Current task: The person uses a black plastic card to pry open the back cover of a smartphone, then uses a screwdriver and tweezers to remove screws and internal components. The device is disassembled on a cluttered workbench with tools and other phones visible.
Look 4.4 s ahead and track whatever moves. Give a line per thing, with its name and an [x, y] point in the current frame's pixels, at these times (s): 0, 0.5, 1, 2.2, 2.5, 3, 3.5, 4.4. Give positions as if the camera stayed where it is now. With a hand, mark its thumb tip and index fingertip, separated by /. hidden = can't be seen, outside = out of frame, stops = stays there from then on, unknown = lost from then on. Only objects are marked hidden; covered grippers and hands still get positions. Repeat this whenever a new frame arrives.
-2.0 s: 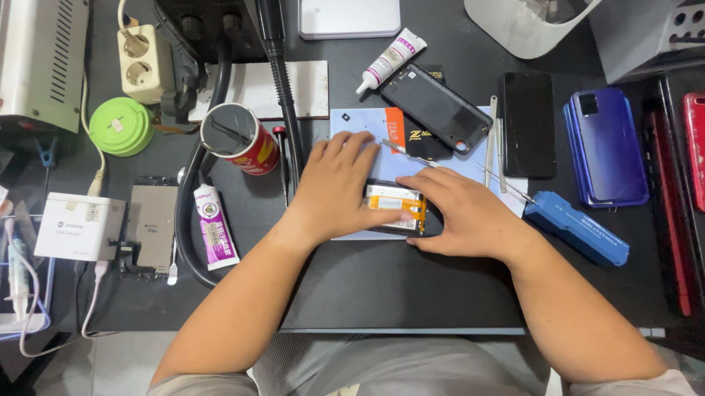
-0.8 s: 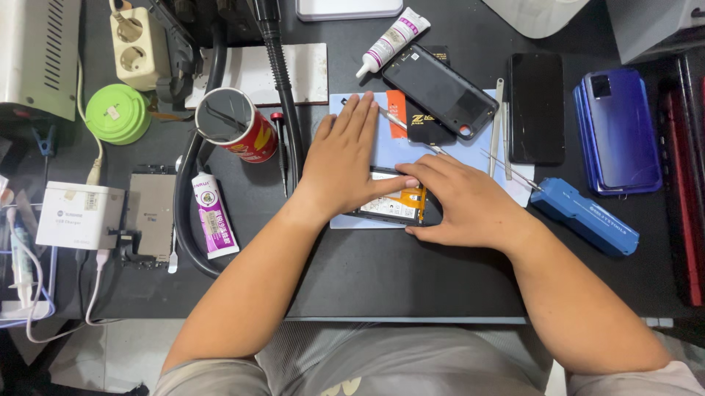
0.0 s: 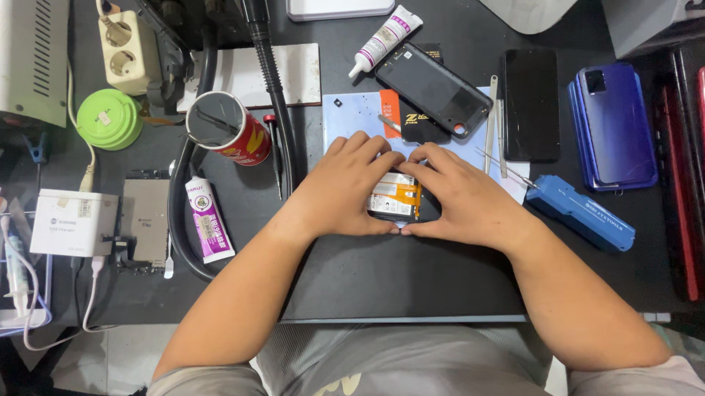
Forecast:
opened black smartphone with exposed battery: [390, 196] [394, 193] [401, 189] [397, 182] [399, 183] [395, 188] [412, 191] [405, 177]
precision screwdriver with red cap: [275, 154] [275, 154] [275, 154] [275, 154] [275, 154] [274, 157] [274, 207] [472, 116]
left hand: [392, 231]/[400, 161] [393, 225]/[395, 167] [399, 222]/[397, 164] [386, 208]/[395, 154] [390, 211]/[401, 154] [282, 179]/[257, 178] [266, 231]/[252, 236] [410, 206]/[409, 149]
right hand: [406, 235]/[400, 168] [413, 232]/[405, 173] [510, 120]/[527, 125] [421, 211]/[418, 161] [422, 210]/[417, 156] [417, 190]/[417, 155] [357, 223]/[359, 196] [448, 133]/[497, 89]

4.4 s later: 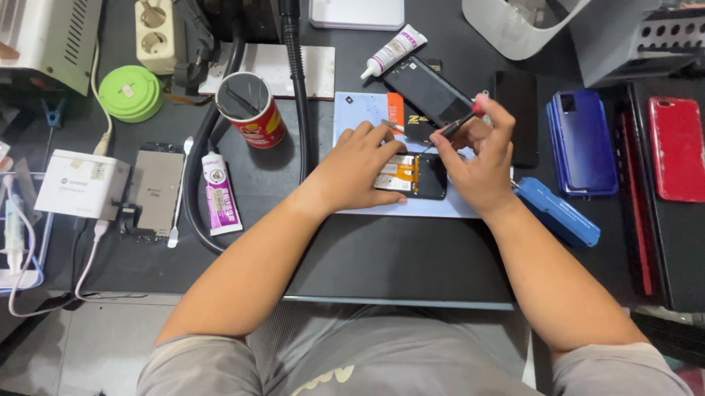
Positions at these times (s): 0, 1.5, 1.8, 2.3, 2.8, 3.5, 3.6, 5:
precision screwdriver with red cap: [454, 126] [439, 130] [437, 136] [435, 138] [434, 139] [426, 147] [425, 148] [429, 130]
left hand: [398, 204]/[400, 152] [398, 205]/[401, 152] [399, 206]/[401, 153] [402, 205]/[404, 152] [406, 208]/[407, 153] [412, 159]/[416, 146] [412, 160]/[415, 147] [412, 205]/[401, 150]
right hand: [434, 141]/[475, 102] [433, 142]/[446, 113] [438, 142]/[450, 115] [429, 151]/[445, 123] [427, 164]/[441, 125] [434, 211]/[438, 139] [436, 210]/[440, 140] [427, 139]/[440, 109]

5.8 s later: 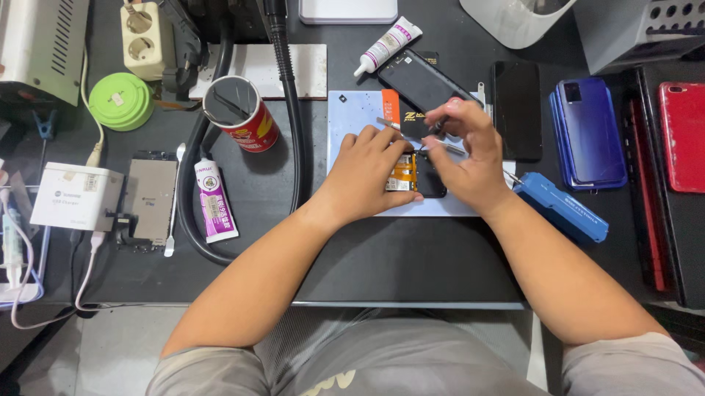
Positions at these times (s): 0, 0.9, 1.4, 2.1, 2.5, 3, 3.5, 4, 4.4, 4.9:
precision screwdriver with red cap: [436, 128] [468, 116] [473, 115] [472, 116] [465, 119] [465, 118] [460, 124] [441, 146] [435, 150] [423, 158]
left hand: [417, 202]/[406, 150] [418, 158]/[413, 154] [417, 163]/[413, 158] [398, 136]/[391, 139] [415, 151]/[413, 146] [416, 155]/[414, 146] [420, 160]/[412, 157] [418, 209]/[413, 155] [416, 210]/[410, 155] [415, 210]/[408, 152]
right hand: [430, 141]/[448, 107] [457, 126]/[507, 91] [460, 125]/[512, 92] [460, 125]/[514, 91] [453, 129]/[504, 93] [454, 131]/[510, 94] [448, 140]/[492, 97] [431, 155]/[460, 118] [423, 163]/[448, 128] [422, 174]/[429, 145]

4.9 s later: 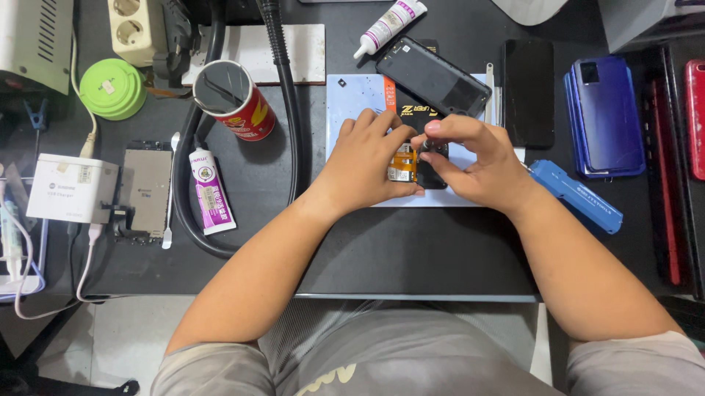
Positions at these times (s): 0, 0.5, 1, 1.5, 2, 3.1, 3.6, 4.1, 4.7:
precision screwdriver with red cap: [427, 143] [433, 132] [434, 125] [438, 129] [435, 133] [459, 118] stops
left hand: [419, 198]/[412, 136] [417, 198]/[412, 137] [417, 198]/[412, 139] [421, 198]/[415, 143] [418, 170]/[410, 161] [422, 164]/[411, 157] [406, 165]/[407, 159] [416, 155]/[409, 143] [430, 151]/[420, 144]
right hand: [426, 160]/[433, 129] [435, 145]/[446, 117] [437, 137]/[449, 110] [441, 140]/[448, 117] [432, 141]/[445, 113] [450, 129]/[483, 90] [450, 127]/[483, 88] [446, 130]/[482, 87] [445, 130]/[485, 88]

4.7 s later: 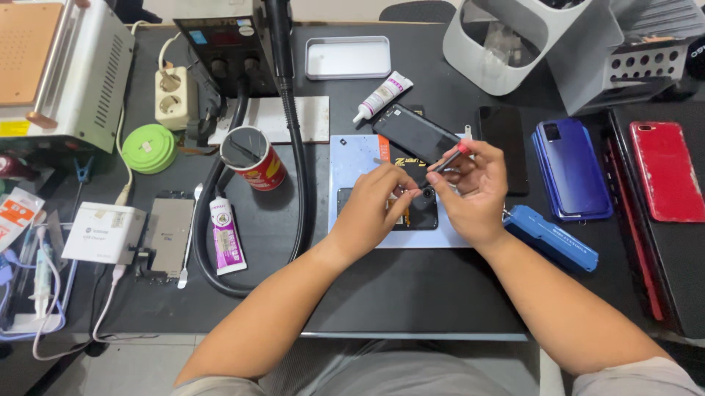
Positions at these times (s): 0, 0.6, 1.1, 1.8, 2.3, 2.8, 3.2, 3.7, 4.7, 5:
precision screwdriver with red cap: [442, 167] [443, 167] [448, 161] [450, 161] [448, 161] [440, 170] [438, 174] [434, 179] [426, 179] [428, 174]
left hand: [418, 194]/[409, 189] [415, 191]/[411, 182] [410, 189]/[408, 180] [411, 191]/[407, 183] [418, 202]/[407, 176] [408, 233]/[402, 187] [406, 232]/[400, 187] stops
right hand: [431, 177]/[461, 142] [433, 177]/[466, 143] [441, 170]/[476, 137] [447, 167]/[483, 136] [446, 166]/[481, 135] [434, 173]/[452, 149] [427, 178]/[448, 154] [424, 186]/[442, 164] [422, 192]/[425, 170] [423, 186]/[431, 163]

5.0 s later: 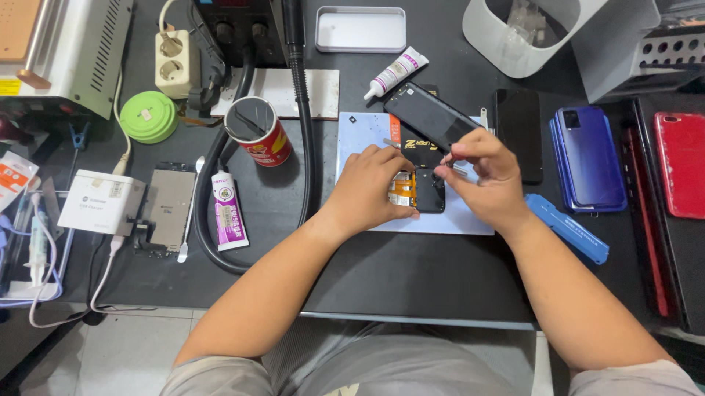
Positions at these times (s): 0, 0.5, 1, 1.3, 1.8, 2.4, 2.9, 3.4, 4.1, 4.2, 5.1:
precision screwdriver with red cap: [446, 162] [445, 159] [446, 162] [448, 161] [448, 161] [451, 160] [446, 154] [457, 151] [461, 148] [466, 148] [446, 169]
right hand: [439, 174]/[450, 150] [445, 172]/[451, 142] [444, 170]/[451, 151] [448, 166]/[457, 149] [450, 166]/[457, 150] [457, 160]/[464, 141] [443, 169]/[457, 137] [455, 158]/[484, 121] [457, 153]/[491, 121] [459, 154]/[489, 124] [438, 182]/[453, 159]

